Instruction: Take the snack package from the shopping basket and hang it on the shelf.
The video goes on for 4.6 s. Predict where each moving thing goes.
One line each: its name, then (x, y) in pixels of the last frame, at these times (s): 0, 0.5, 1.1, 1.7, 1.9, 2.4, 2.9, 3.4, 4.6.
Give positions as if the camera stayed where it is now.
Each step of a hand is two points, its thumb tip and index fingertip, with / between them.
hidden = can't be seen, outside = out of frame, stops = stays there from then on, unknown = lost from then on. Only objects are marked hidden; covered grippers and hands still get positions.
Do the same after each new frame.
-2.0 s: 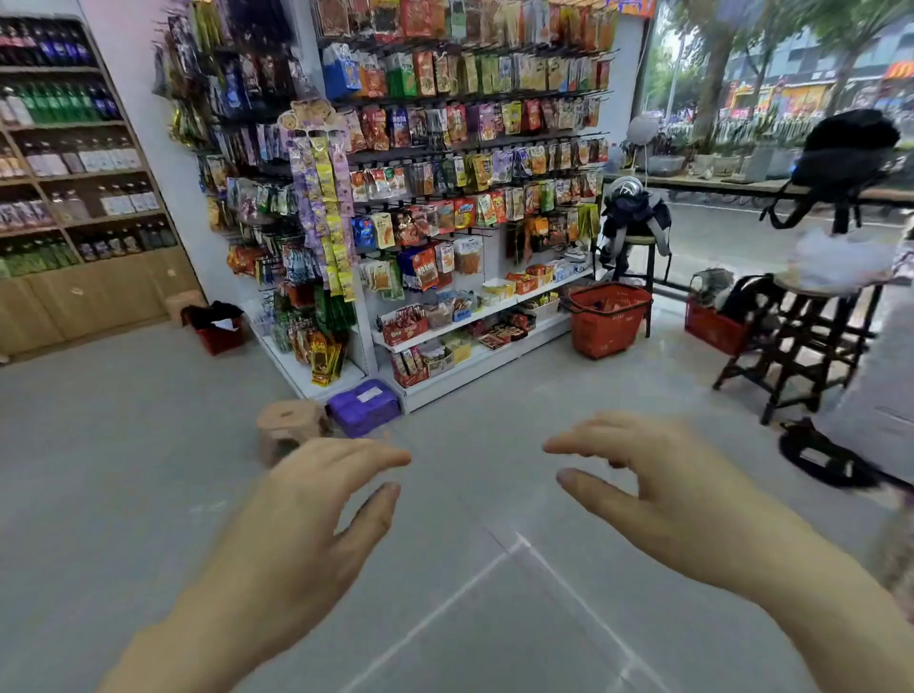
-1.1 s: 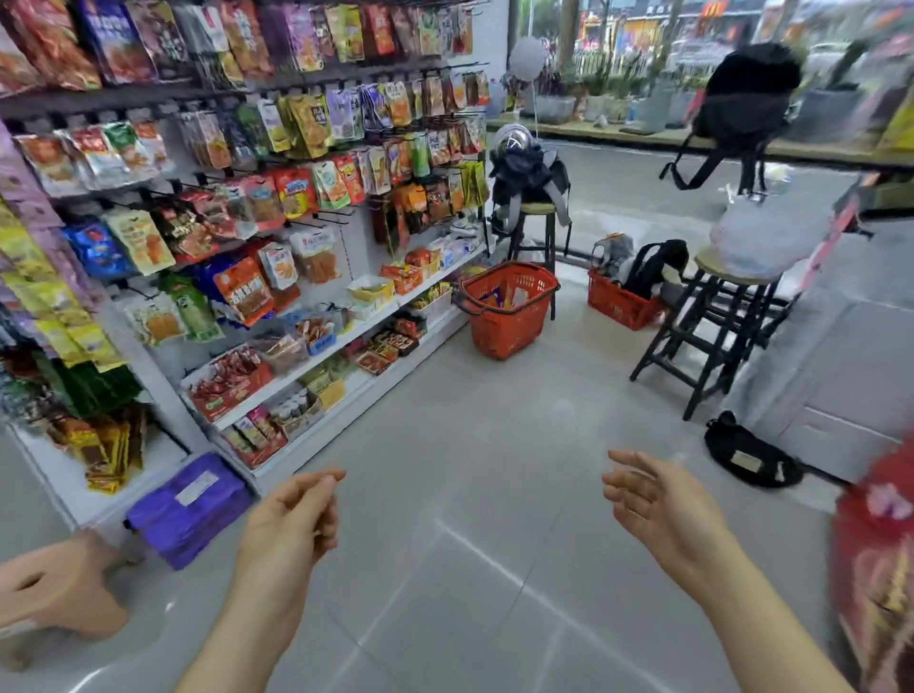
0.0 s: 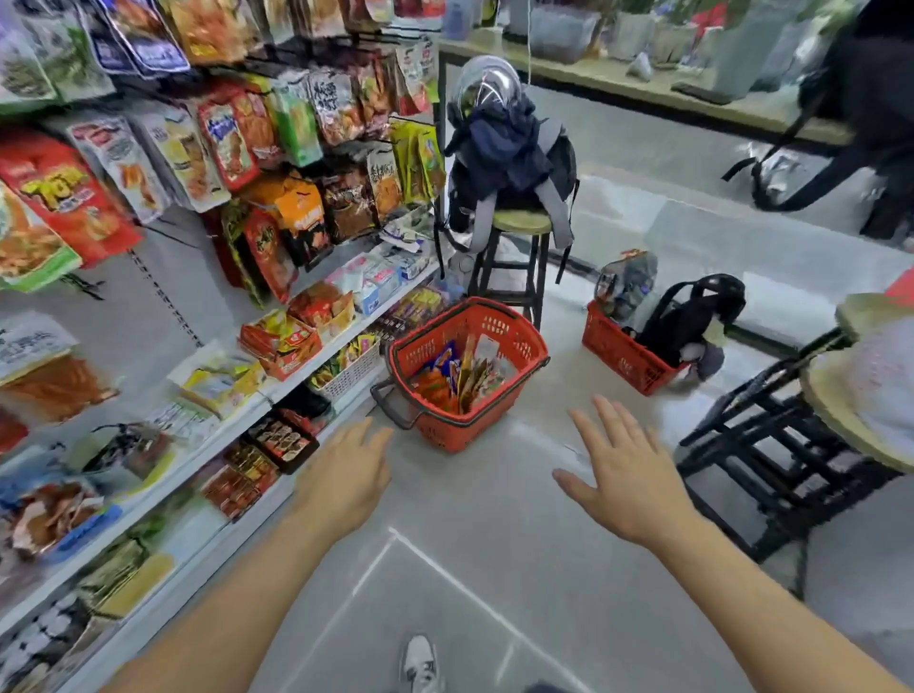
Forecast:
red shopping basket: (464, 374) (464, 374) (473, 366) (487, 406) (461, 410) (431, 419) (423, 432) stops
orange spicy-stick snack pack: hidden hidden hidden hidden hidden hidden (365, 419) (371, 419) (396, 413)
orange spicy-stick snack pack: hidden hidden hidden hidden hidden hidden (379, 423) (393, 419) (416, 405)
left hand: (384, 453)/(389, 418) (448, 368)/(446, 368) (448, 411)/(421, 398) (401, 416)/(398, 389) (373, 419)/(377, 390) (334, 430)/(340, 404) (370, 410)/(383, 398) (379, 413)/(376, 411) (405, 383)/(405, 380)
right hand: (555, 464)/(572, 403) (531, 336)/(525, 328) (494, 401)/(486, 391) (443, 447)/(447, 434) (416, 450)/(421, 438) (372, 442)/(376, 443) (383, 418)/(378, 388) (404, 398)/(408, 401) (409, 395)/(409, 385)

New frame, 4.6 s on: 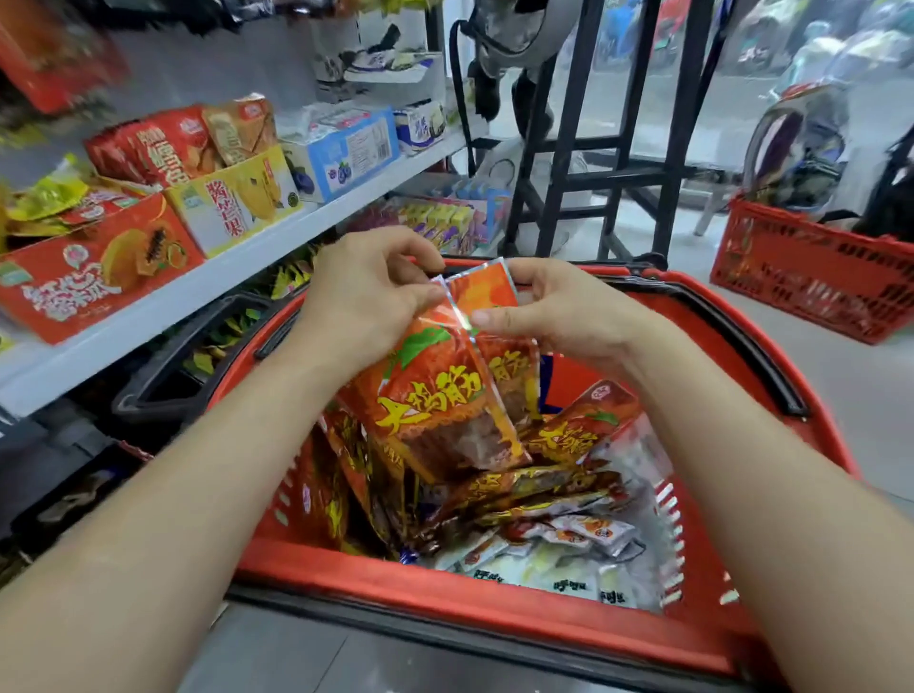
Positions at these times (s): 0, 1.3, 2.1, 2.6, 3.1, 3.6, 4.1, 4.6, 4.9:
red shopping basket: (528, 464) (528, 464) (528, 464) (528, 464) (528, 464) (528, 464) (528, 464) (592, 425) (691, 423)
orange spicy-stick snack pack: (428, 389) (660, 364) (609, 323) (518, 289) (523, 292) (536, 263) (545, 227) (523, 239) (581, 226)
orange spicy-stick snack pack: (503, 350) (703, 333) (665, 348) (567, 274) (582, 277) (599, 281) (639, 202) (617, 219) (682, 205)
white and pale green snack pouch: hidden (615, 535) (517, 380) (511, 174) (562, 216) (461, 238) (405, 227) (370, 344) (499, 379)
small red and white snack packet: hidden (620, 532) (480, 438) (493, 365) (511, 261) (415, 278) (357, 268) (347, 371) (482, 385)
left hand: (446, 290)/(448, 271) (605, 527)/(577, 499) (459, 340)/(483, 345) (451, 232)/(442, 228) (556, 302)/(545, 287) (453, 256)/(438, 235) (394, 249)/(384, 238) (379, 337)/(361, 365) (505, 358)/(489, 371)
right hand: (469, 320)/(458, 296) (674, 312)/(685, 267) (610, 318)/(641, 202) (557, 238)/(524, 229) (531, 241)/(523, 238) (558, 215)/(540, 197) (584, 154)/(576, 137) (565, 160)/(555, 140) (602, 157)/(608, 100)

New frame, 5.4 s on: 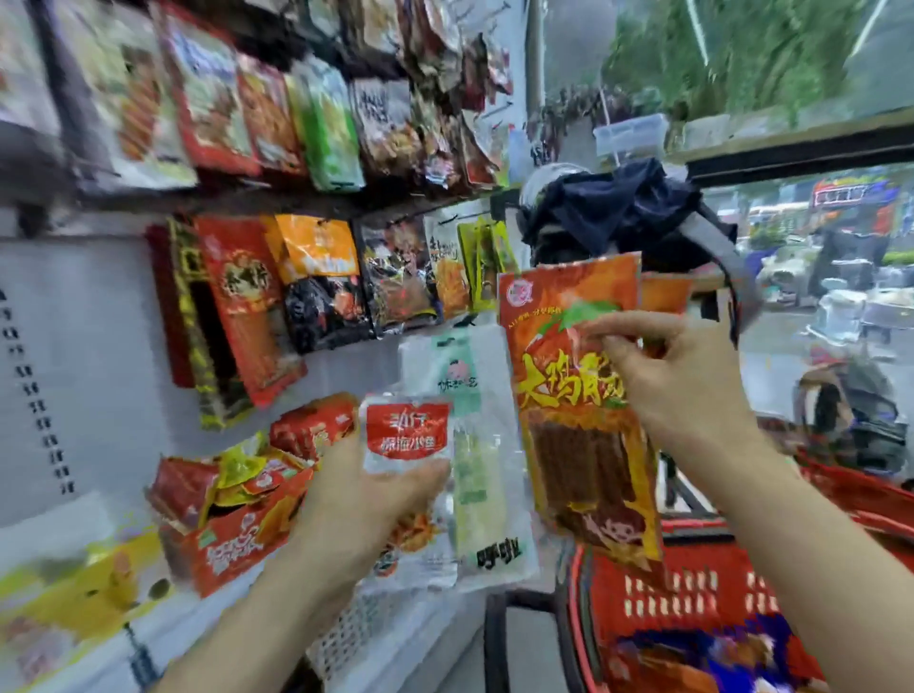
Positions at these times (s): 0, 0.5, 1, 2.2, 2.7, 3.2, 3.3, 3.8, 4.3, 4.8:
orange spicy-stick snack pack: (586, 407) (216, 434) (95, 385) (27, 337) (92, 333) (98, 332) (106, 331) (106, 330) (99, 346) (58, 345)
orange spicy-stick snack pack: (664, 386) (259, 430) (123, 358) (150, 335) (184, 325) (184, 317) (193, 317) (198, 319) (185, 325) (159, 317)
white and pale green snack pouch: (471, 454) (224, 403) (107, 376) (165, 329) (202, 304) (201, 299) (205, 299) (205, 296) (189, 305) (179, 282)
small red and white snack packet: (407, 493) (150, 426) outside outside (7, 192) outside outside outside outside (9, 222)
left hand: (445, 464)/(433, 461) (205, 401)/(191, 392) outside (17, 199)/(14, 182) (43, 197)/(52, 193) (42, 190)/(80, 197) (52, 190)/(82, 201) (75, 193)/(76, 204) (66, 208)/(56, 224) (23, 217)/(37, 208)
right hand: (597, 329)/(577, 328) (211, 336)/(221, 332) (68, 306)/(93, 316) (156, 242)/(125, 259) (113, 220)/(158, 259) (114, 217)/(131, 244) (117, 219)/(129, 243) (112, 216)/(155, 253) (111, 235)/(156, 261) (157, 234)/(146, 230)

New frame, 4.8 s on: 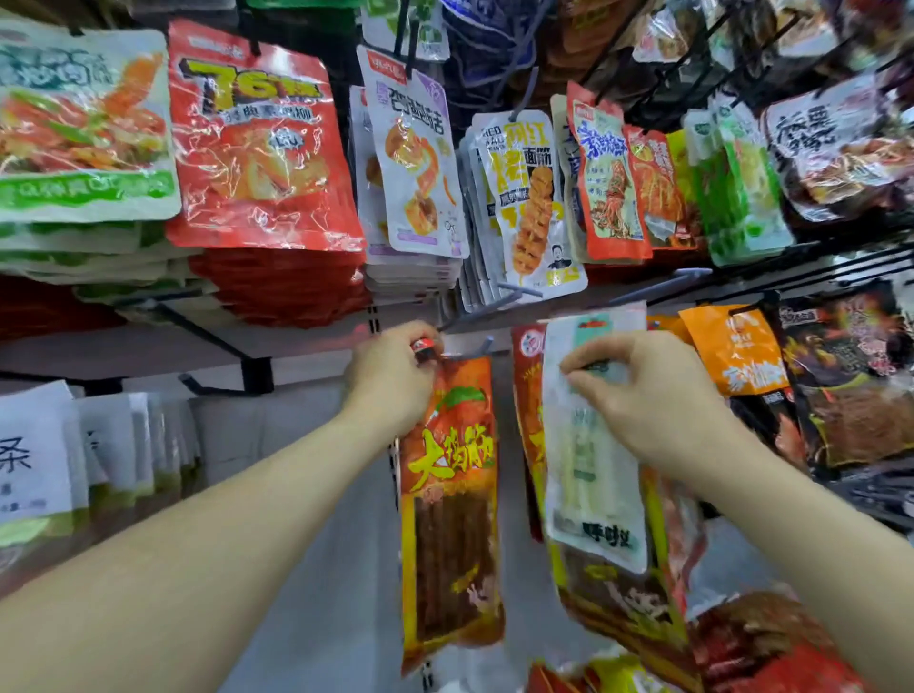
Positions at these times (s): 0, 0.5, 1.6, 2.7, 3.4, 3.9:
orange spicy-stick snack pack: (450, 507) (444, 482) (444, 482) hidden hidden hidden
orange spicy-stick snack pack: (593, 507) (560, 563) (545, 538) (470, 521) (416, 492) (416, 492)
white and pale green snack pouch: (594, 436) (646, 523) hidden (618, 419) (501, 601) (450, 692)
small red and white snack packet: (420, 364) (386, 368) hidden (367, 473) (363, 482) (419, 539)
left hand: (430, 357)/(443, 347) (425, 333)/(422, 360) (495, 329)/(476, 351) (431, 391)/(433, 384) (348, 401)/(374, 433) (391, 450)/(416, 471)
right hand: (567, 368)/(555, 364) (601, 443)/(618, 314) (515, 352)/(524, 378) (595, 346)/(578, 337) (462, 489)/(459, 509) (455, 554)/(437, 563)

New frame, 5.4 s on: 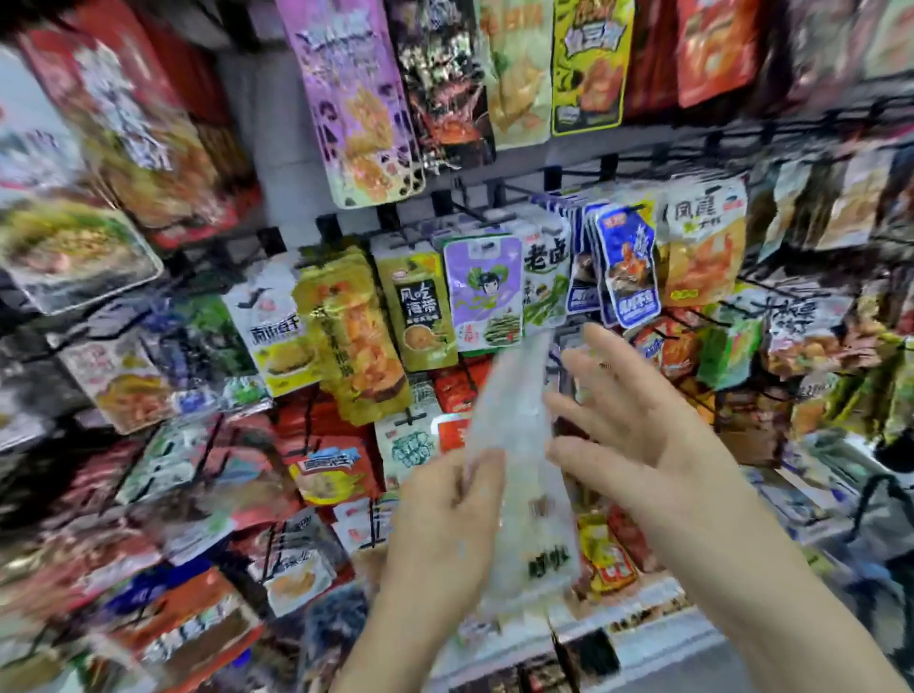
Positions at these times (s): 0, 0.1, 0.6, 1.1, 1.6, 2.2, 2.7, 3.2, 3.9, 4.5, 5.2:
white and pale green snack pouch: (517, 479) (470, 466) (321, 339) (255, 287) (240, 149) (275, 156) (254, 144) (250, 120) (243, 102) (243, 102) hidden
small red and white snack packet: (454, 443) (424, 434) (228, 373) outside (117, 160) (191, 167) (192, 198) (223, 220) (165, 191) outside outside
left hand: (506, 441)/(492, 501) (451, 428)/(451, 481) (300, 426)/(331, 357) outside outside (156, 14)/outside (191, 62)/outside (225, 101)/(182, 21) (111, 58)/(152, 62) outside outside
right hand: (521, 454)/(570, 331) (528, 402)/(569, 294) (165, 366)/(241, 343) (196, 137)/(164, 143) outside/(191, 30) (214, 0)/(219, 0) (216, 45)/outside (261, 87)/(231, 35) (132, 201)/(135, 136) outside outside

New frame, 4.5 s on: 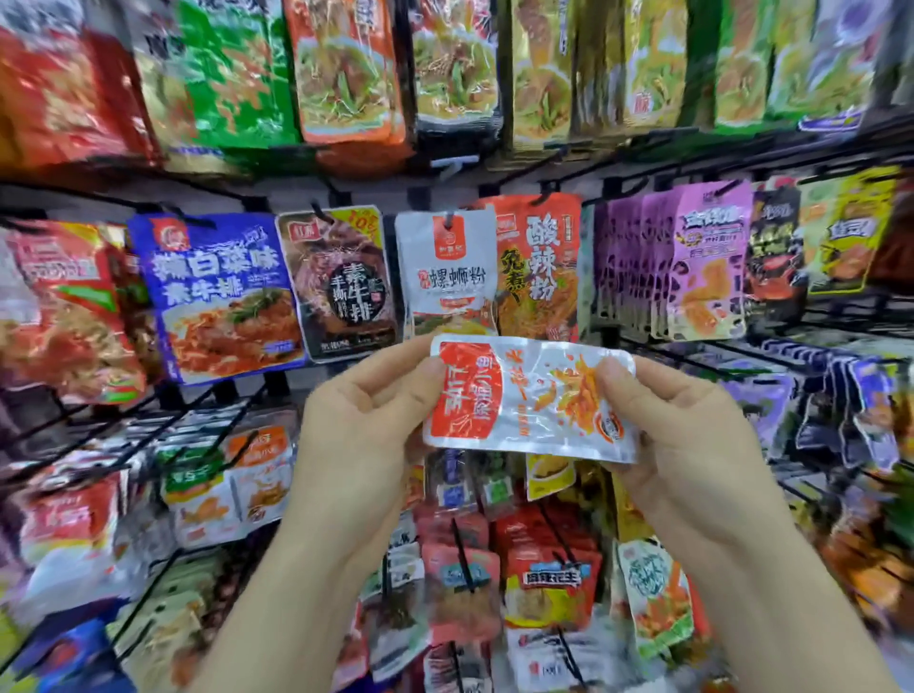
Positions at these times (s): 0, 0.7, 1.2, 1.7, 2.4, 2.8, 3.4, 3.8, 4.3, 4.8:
small red and white snack packet: (531, 397) outside outside (236, 603) (286, 573) (307, 511) (307, 522) (314, 500) (320, 462) (309, 451)
left hand: (447, 374)/(453, 343) outside (235, 595)/(259, 634) (270, 551)/(255, 551) (299, 545)/(294, 547) (322, 459)/(310, 457) (323, 453)/(324, 449) (324, 470)/(298, 443) (312, 473)/(325, 416) (288, 513)/(313, 475)
right hand: (603, 375)/(565, 365) outside/(485, 662) outside (254, 584)/(239, 561) (311, 551)/(312, 544) (327, 465)/(319, 464) (334, 467)/(327, 472) (340, 458)/(339, 467) (352, 471)/(346, 449) (378, 530)/(359, 521)

